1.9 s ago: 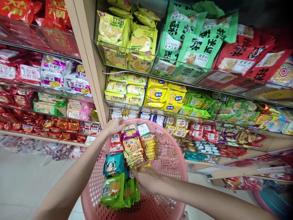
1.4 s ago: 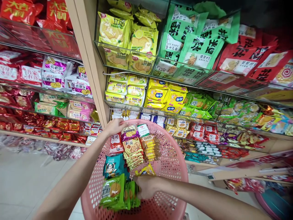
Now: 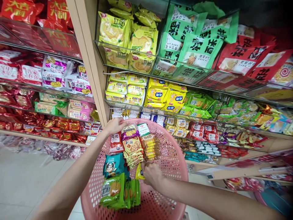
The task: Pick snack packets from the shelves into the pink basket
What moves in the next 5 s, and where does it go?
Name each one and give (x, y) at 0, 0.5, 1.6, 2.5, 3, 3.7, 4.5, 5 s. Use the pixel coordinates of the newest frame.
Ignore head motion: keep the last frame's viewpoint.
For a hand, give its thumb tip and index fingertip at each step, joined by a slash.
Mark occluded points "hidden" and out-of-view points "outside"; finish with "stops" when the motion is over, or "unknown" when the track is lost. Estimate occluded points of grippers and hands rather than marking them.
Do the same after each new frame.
pink plastic basket: (135, 177) (135, 177) (134, 176) (135, 159) (136, 155) (135, 153) stops
left hand: (128, 122)/(122, 126) (128, 123)/(123, 126) (128, 122)/(123, 126) (126, 121)/(121, 124) (126, 121)/(120, 124) (125, 120)/(120, 124) stops
right hand: (146, 176)/(145, 167) (144, 172)/(141, 165) (153, 177)/(149, 171) (179, 113)/(175, 113) (173, 91)/(171, 89) (150, 87)/(149, 90) (146, 81)/(146, 87) (148, 88)/(150, 91)

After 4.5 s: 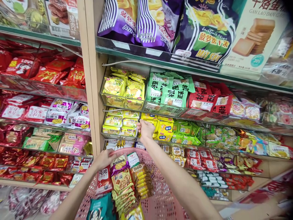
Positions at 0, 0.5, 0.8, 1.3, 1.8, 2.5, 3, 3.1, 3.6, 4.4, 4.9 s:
pink plastic basket: (129, 194) (129, 195) (130, 196) (128, 206) outside outside outside outside outside (126, 216) (130, 200)
yellow snack packet with blue logo: (148, 125) (149, 125) (149, 124) (148, 130) outside outside outside outside outside outside (138, 219)
right hand: (140, 116)/(140, 121) (142, 122)/(144, 125) (145, 127)/(145, 130) (147, 143)/(150, 147) outside (150, 218)/(152, 217) (153, 212)/(152, 212) (154, 211)/(151, 212) (145, 215)/(148, 210) outside/(132, 211) (163, 145)/(160, 144)

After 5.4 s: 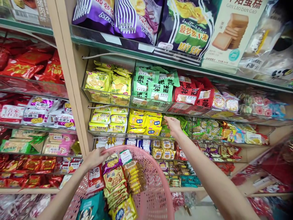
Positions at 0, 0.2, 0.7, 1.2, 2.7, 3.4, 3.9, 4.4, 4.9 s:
pink plastic basket: (120, 193) (120, 193) (119, 194) (119, 194) (115, 218) outside outside stops
yellow snack packet with blue logo: hidden hidden hidden (164, 130) (150, 148) (130, 214) (121, 219) (120, 219) (117, 218)
right hand: (163, 116)/(165, 119) (162, 115)/(164, 119) (161, 115)/(163, 119) (161, 115)/(164, 117) (159, 140)/(160, 141) (116, 213)/(119, 215) (109, 212)/(108, 213) (105, 214)/(107, 213) outside/(123, 219)

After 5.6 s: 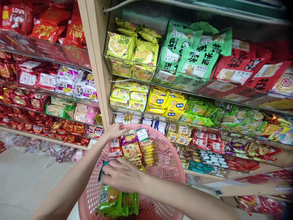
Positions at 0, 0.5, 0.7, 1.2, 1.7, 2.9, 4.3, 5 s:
pink plastic basket: (132, 180) (132, 167) (132, 164) (133, 161) (132, 160) (132, 161) (128, 175) (129, 175)
yellow snack packet with blue logo: hidden (175, 103) (175, 103) (175, 103) (175, 102) (175, 100) (137, 170) (133, 172)
right hand: (108, 179)/(110, 179) (101, 178)/(104, 177) (102, 176)/(102, 175) (175, 106)/(170, 100) (175, 103)/(174, 98) (176, 103)/(175, 98) (139, 168)/(141, 164) (132, 171)/(138, 165)

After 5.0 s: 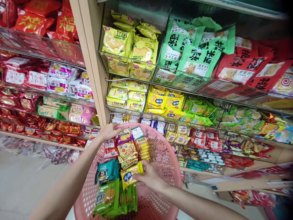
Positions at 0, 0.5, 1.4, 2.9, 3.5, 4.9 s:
pink plastic basket: (128, 178) (128, 178) (128, 175) (132, 161) (131, 162) (127, 176)
yellow snack packet with blue logo: hidden hidden (156, 100) (155, 100) (155, 100) (138, 170)
right hand: (131, 175)/(137, 168) (137, 169)/(138, 165) (143, 195)/(138, 190) (154, 98)/(153, 94) (153, 101)/(153, 93) (141, 168)/(146, 160)

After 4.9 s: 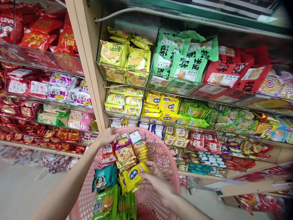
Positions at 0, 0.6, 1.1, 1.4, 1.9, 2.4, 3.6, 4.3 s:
pink plastic basket: (125, 182) (126, 180) (126, 178) (126, 178) (126, 176) (128, 171) (128, 169) (125, 180)
yellow snack packet with blue logo: (136, 175) (130, 176) (130, 176) (130, 175) (128, 173) stops
yellow snack packet with blue logo: hidden hidden hidden hidden (153, 99) (153, 99) (151, 101) (139, 123)
right hand: (140, 172)/(144, 165) (131, 180)/(140, 162) (136, 187)/(138, 160) (135, 186)/(137, 160) (133, 183)/(139, 157) (155, 102)/(152, 95) (153, 104)/(148, 93) (144, 133)/(142, 112)

